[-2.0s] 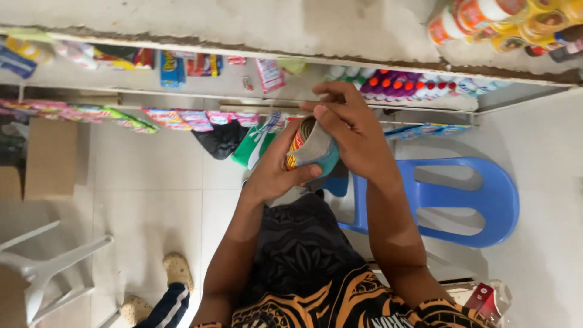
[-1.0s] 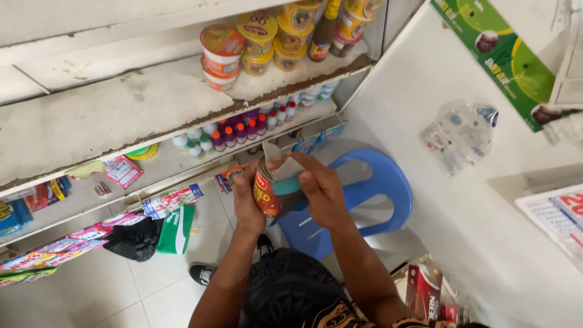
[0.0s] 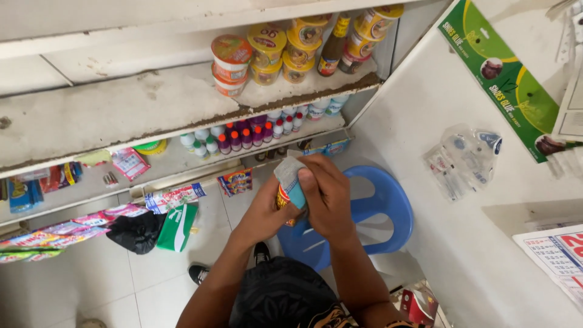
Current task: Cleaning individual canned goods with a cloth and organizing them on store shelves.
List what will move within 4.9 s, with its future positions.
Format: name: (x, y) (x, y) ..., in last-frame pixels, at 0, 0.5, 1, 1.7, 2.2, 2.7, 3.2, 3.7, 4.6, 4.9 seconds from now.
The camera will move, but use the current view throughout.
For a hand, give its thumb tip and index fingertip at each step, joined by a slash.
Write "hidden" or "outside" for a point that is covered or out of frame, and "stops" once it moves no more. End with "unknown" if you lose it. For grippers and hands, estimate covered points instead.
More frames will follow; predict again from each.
red Holiday corned beef can: (286, 198) (280, 199) (240, 204) (134, 239) (84, 261) (100, 251) (177, 225) (142, 214) outside outside
teal, grey and blue cloth: (293, 182) (292, 194) (230, 194) (98, 237) (36, 262) (76, 248) (160, 217) (144, 208) (158, 208) (63, 241)
left hand: (302, 210)/(301, 185) (300, 208)/(283, 170) (261, 208)/(238, 182) (167, 236)/(131, 213) (113, 249)/(73, 230) (133, 243)/(90, 220) (207, 229)/(172, 194) (169, 218)/(121, 194) (3, 303)/outside outside
right hand: (303, 173)/(288, 165) (294, 190)/(294, 174) (239, 203)/(229, 188) (110, 248)/(97, 234) (56, 274)/(43, 261) (91, 258)/(78, 246) (167, 218)/(156, 205) (160, 217)/(145, 194) (149, 240)/(155, 212) (46, 274)/(49, 251)

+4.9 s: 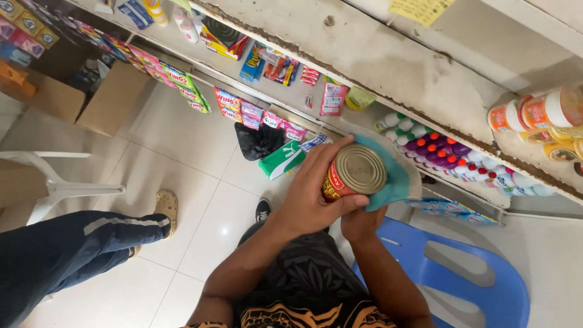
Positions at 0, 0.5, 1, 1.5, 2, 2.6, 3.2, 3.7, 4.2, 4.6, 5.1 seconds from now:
red Holiday corned beef can: (353, 173) (299, 159) (279, 148) (295, 159) (292, 158) (300, 162) (296, 168) (281, 162) (275, 164) (329, 160) (457, 214)
teal, grey and blue cloth: (394, 177) (327, 135) (290, 200) (298, 208) (309, 202) (299, 210) (327, 178) (313, 183) (320, 181) (357, 196) (451, 241)
left hand: (371, 203)/(354, 139) (323, 191)/(290, 126) (310, 171)/(267, 119) (321, 185)/(284, 132) (319, 178)/(277, 132) (325, 181)/(287, 133) (322, 188)/(284, 139) (309, 182)/(269, 137) (306, 182)/(259, 139) (352, 184)/(325, 135) (471, 243)/(467, 193)
right hand: (365, 189)/(363, 169) (318, 175)/(322, 151) (323, 167)/(307, 157) (329, 171)/(313, 159) (337, 183)/(323, 172) (331, 178)/(322, 170) (333, 171)/(314, 157) (334, 173)/(309, 164) (328, 180)/(312, 182) (347, 224)/(350, 200) (433, 263)/(424, 245)

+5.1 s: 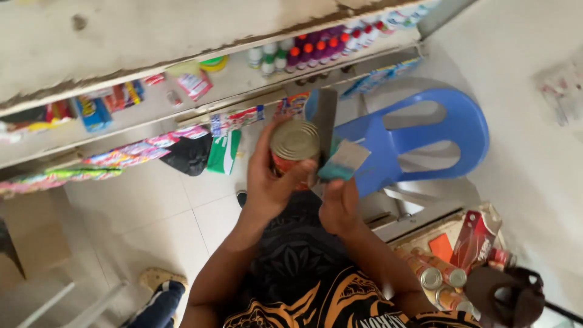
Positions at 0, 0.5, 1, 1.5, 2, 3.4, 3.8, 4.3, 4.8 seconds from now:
red Holiday corned beef can: (294, 149) (406, 146) (461, 143) (466, 142) (456, 170) (521, 223) (531, 215) (519, 204) (507, 134)
teal, grey and blue cloth: (335, 153) (421, 162) (477, 177) (490, 179) (451, 190) (499, 243) (526, 230) (442, 220) (460, 169)
left hand: (320, 167)/(292, 118) (424, 168)/(410, 122) (474, 166)/(468, 122) (471, 163)/(477, 130) (453, 190)/(471, 161) (520, 245)/(532, 211) (529, 242)/(545, 200) (510, 236)/(537, 181) (499, 167)/(522, 107)
right hand: (330, 189)/(320, 174) (419, 187)/(412, 173) (461, 197)/(458, 189) (473, 182)/(470, 184) (466, 218)/(430, 192) (519, 244)/(524, 235) (525, 241)/(537, 229) (486, 218)/(476, 200) (495, 156)/(482, 148)

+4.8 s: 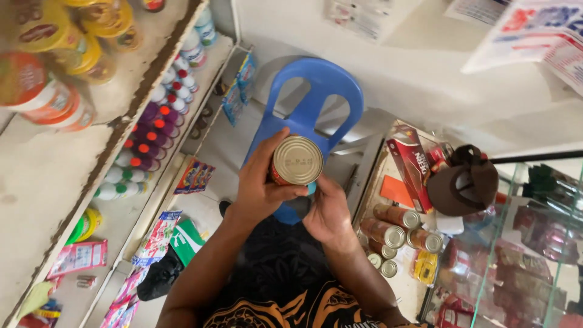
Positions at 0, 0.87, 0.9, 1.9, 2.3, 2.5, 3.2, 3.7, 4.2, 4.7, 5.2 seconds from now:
red Holiday corned beef can: (296, 163) (144, 153) (136, 153) (124, 144) (99, 136) outside outside outside outside outside hidden
teal, grey and blue cloth: (301, 200) (195, 192) (192, 188) (197, 181) (222, 165) (236, 151) (240, 133) (240, 135) (246, 133) (277, 114) (304, 203)
left hand: (314, 193)/(286, 131) (182, 170)/(122, 123) (176, 169)/(116, 125) (166, 159)/(107, 130) (136, 148)/(69, 124) outside outside outside outside (223, 98)/(167, 50) (293, 214)/(303, 175)
right hand: (319, 164)/(303, 167) (197, 146)/(181, 160) (194, 148)/(179, 161) (171, 132)/(167, 147) (211, 128)/(204, 138) (227, 118)/(216, 131) (236, 100)/(223, 114) (236, 102)/(222, 116) (245, 101)/(230, 113) (296, 91)/(284, 97) (318, 201)/(311, 198)

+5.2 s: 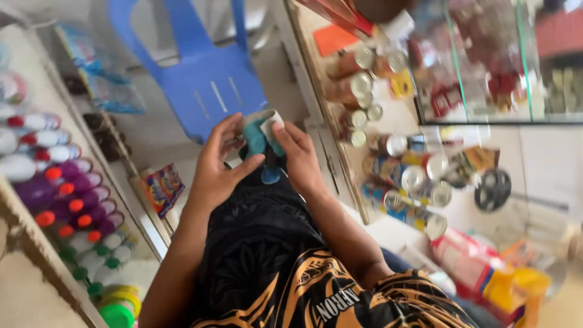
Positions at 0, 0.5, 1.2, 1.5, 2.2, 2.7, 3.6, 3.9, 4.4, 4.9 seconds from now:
teal, grey and blue cloth: (263, 138) (314, 165) (408, 175) (418, 180) (418, 153) (428, 154) (429, 153) (431, 157) (428, 163) (435, 165)
small orange-labelled can: (373, 112) (373, 112) (373, 112) (373, 112) (373, 112) (381, 118) (376, 119) (373, 117) (381, 119) (390, 121)
orange-red can with gold lid: (390, 63) (390, 63) (390, 63) (390, 63) (381, 66) (364, 74) stops
left hand: (263, 157)/(237, 114) (317, 175)/(309, 142) (379, 125)/(375, 105) (390, 90)/(400, 66) (393, 76)/(414, 51) (382, 119)/(407, 105) (374, 125)/(392, 107) (383, 107)/(401, 94) (371, 123)/(379, 104) (379, 131)/(392, 114)
right hand: (274, 124)/(265, 127) (328, 161)/(314, 159) (423, 172)/(410, 167) (436, 180)/(425, 178) (433, 156)/(422, 153) (445, 159)/(433, 157) (446, 157)/(433, 155) (447, 161)/(436, 159) (442, 166)/(432, 162) (451, 172)/(436, 167)

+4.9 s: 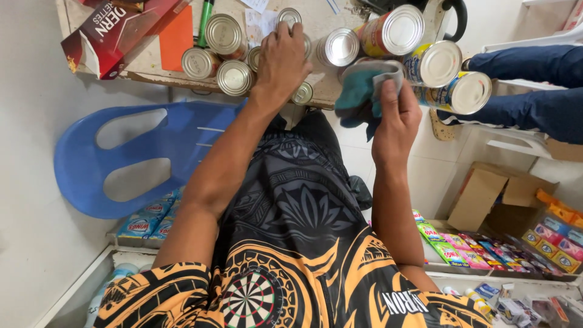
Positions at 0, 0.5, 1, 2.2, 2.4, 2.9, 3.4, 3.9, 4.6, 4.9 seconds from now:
teal, grey and blue cloth: (366, 92) (373, 99) (379, 114) (398, 149) (365, 146) (311, 210) (264, 231) (261, 229) (239, 210) (231, 218)
small orange-labelled can: (300, 47) (347, 97) (415, 144) (440, 157) (410, 163) (297, 209) (242, 226) (218, 230) (160, 246) (180, 285)
left hand: (307, 61)/(297, 30) (357, 114)/(346, 67) (413, 156)/(420, 120) (439, 170)/(435, 132) (402, 167)/(405, 141) (316, 216)/(294, 182) (263, 231)/(241, 192) (251, 231)/(212, 204) (203, 228)/(154, 217) (215, 255)/(165, 255)
right hand: (389, 86)/(374, 83) (384, 115)/(371, 80) (441, 107)/(391, 90) (417, 140)/(394, 136) (386, 143)/(367, 139) (299, 183)/(287, 172) (273, 194)/(258, 184) (268, 196)/(255, 188) (225, 180)/(214, 189) (202, 201)/(202, 212)

